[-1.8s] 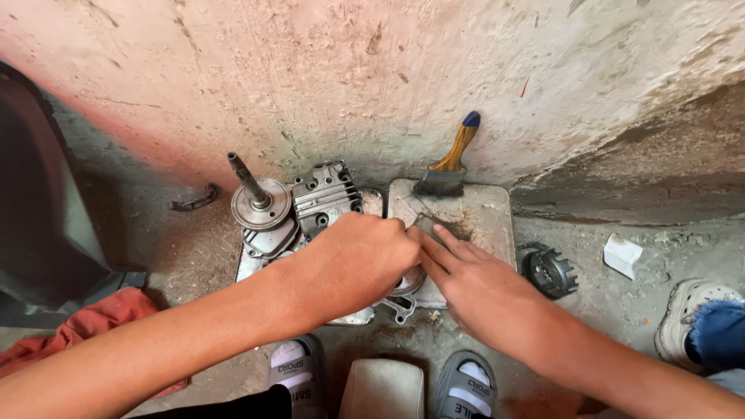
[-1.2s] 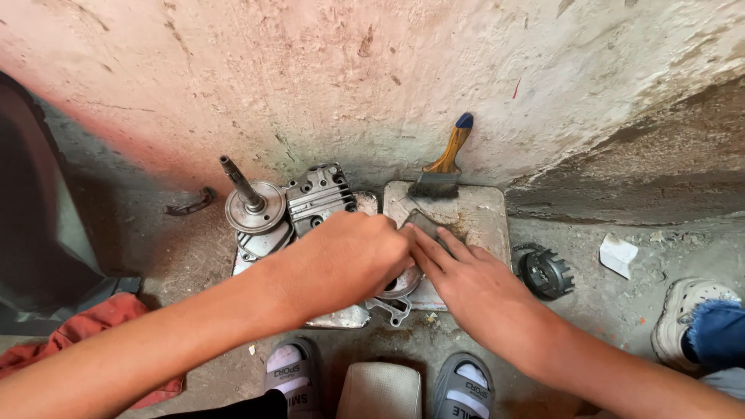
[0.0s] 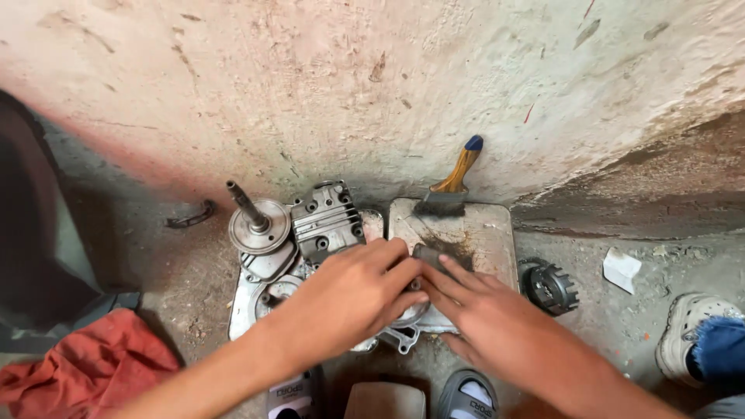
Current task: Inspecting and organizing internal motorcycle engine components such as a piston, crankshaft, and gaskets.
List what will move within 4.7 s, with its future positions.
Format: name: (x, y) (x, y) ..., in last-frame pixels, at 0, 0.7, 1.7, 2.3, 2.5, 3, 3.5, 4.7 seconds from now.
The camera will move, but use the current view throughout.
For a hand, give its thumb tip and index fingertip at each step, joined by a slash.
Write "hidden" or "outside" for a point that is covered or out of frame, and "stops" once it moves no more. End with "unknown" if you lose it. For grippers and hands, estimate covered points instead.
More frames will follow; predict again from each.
round silver metal clutch part: (404, 300) (393, 264) (397, 243) hidden hidden hidden hidden hidden
small dark sandpaper piece: (431, 256) (424, 299) hidden hidden hidden hidden hidden hidden
left hand: (423, 303)/(409, 282) (401, 328)/(403, 293) (407, 295)/(415, 283) (409, 288)/(411, 282) (409, 288)/(410, 282) (401, 290)/(395, 292) (393, 291)/(380, 294) (403, 285)/(397, 289)
right hand: (451, 339)/(422, 285) (431, 323)/(431, 307) (439, 332)/(437, 321) (438, 310)/(432, 301) (430, 323)/(421, 313) (438, 307)/(434, 295) (425, 330)/(418, 321) (439, 298)/(440, 288)

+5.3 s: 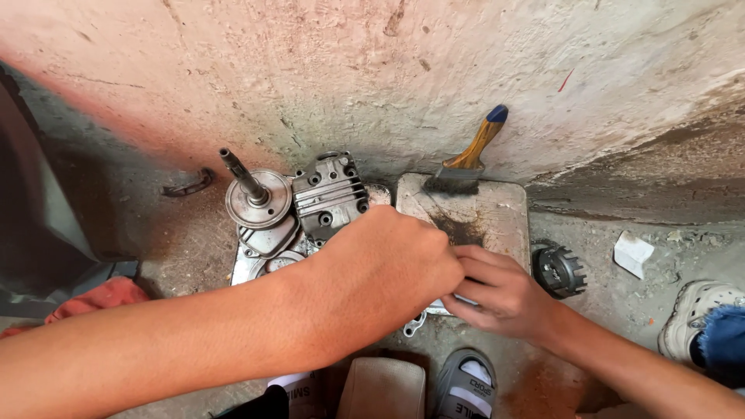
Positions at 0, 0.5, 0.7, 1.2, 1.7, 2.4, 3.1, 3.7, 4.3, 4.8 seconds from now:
left hand: (410, 283)/(403, 288) (412, 287)/(400, 289) (414, 283)/(404, 288) (411, 289)/(399, 293) (405, 283)/(397, 287) (389, 278)/(400, 260) (394, 280)/(395, 267) stops
right hand: (442, 295)/(442, 285) (428, 316)/(428, 309) (437, 298)/(441, 293) (424, 316)/(425, 314) (436, 293)/(439, 287) (433, 298)/(437, 288) (421, 318)/(423, 305) (419, 321)/(420, 310) (416, 320)/(418, 314) (430, 288)/(433, 276)

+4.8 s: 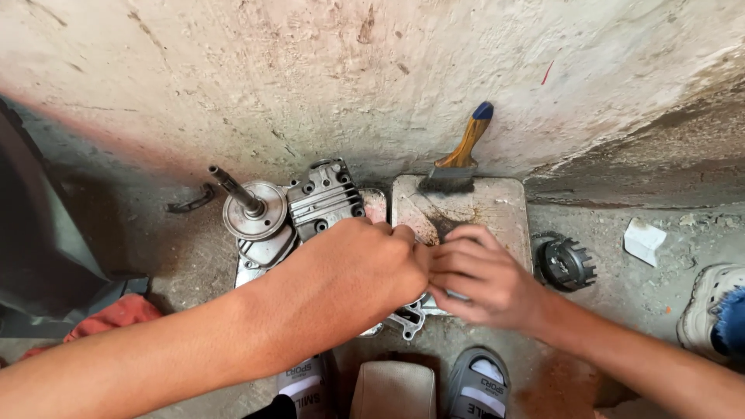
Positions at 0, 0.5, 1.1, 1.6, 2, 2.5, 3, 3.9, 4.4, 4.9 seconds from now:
right hand: (430, 288)/(432, 277) (422, 310)/(424, 303) (440, 315)/(429, 291) (434, 331)/(426, 284) (434, 314)/(430, 279) (437, 307)/(431, 282) (443, 313)/(431, 294) (438, 315)/(425, 298) (441, 285)/(432, 275) (446, 307)/(434, 292)

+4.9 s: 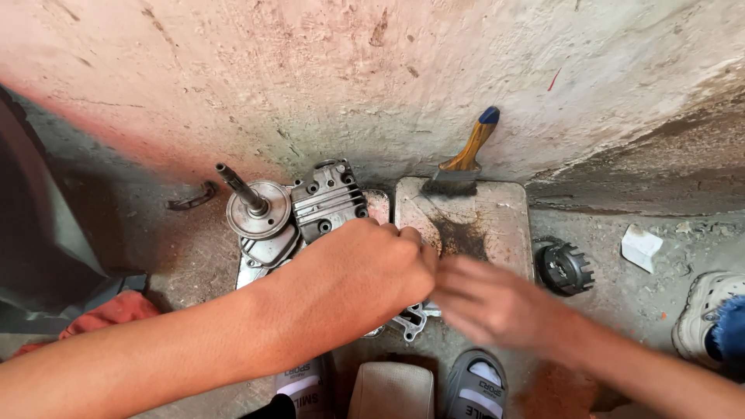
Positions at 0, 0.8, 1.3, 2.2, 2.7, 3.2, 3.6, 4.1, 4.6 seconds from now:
round silver metal clutch part: hidden hidden hidden hidden hidden hidden (419, 264) (420, 240) (421, 240)
right hand: (448, 305)/(436, 290) (442, 291)/(434, 278) (439, 300)/(432, 286) (435, 326)/(418, 305) (449, 287)/(439, 270) (443, 290)/(435, 277) (446, 270)/(436, 252) (443, 304)/(433, 289) (441, 294)/(434, 282)

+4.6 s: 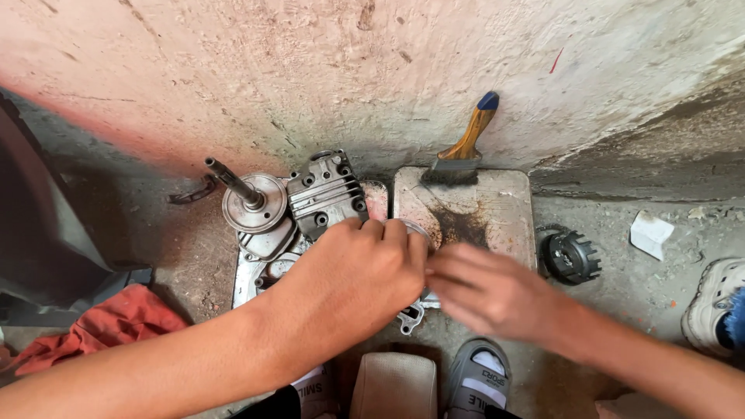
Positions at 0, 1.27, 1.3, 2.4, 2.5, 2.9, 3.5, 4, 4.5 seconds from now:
round silver metal clutch part: (418, 237) hidden hidden hidden hidden hidden hidden (419, 286) (418, 287)
right hand: (440, 291)/(433, 279) (438, 308)/(427, 291) (438, 308)/(427, 291) (432, 293)/(428, 277) (433, 297)/(426, 279) (435, 303)/(426, 282) (435, 310)/(424, 293) (445, 283)/(431, 265) (435, 313)/(420, 292)

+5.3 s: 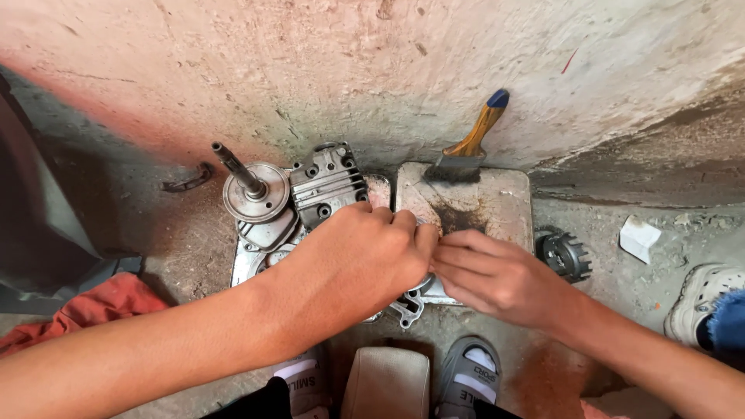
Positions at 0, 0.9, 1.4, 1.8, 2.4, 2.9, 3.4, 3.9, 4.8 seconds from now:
round silver metal clutch part: (421, 279) hidden hidden hidden hidden hidden hidden (434, 254) (423, 274)
right hand: (448, 282)/(433, 260) (437, 295)/(426, 277) (436, 286)/(430, 268) (430, 300)/(422, 282) (436, 282)/(430, 268) (431, 301)/(426, 291) (443, 281)/(434, 263) (425, 317)/(412, 300) (448, 262)/(442, 242)

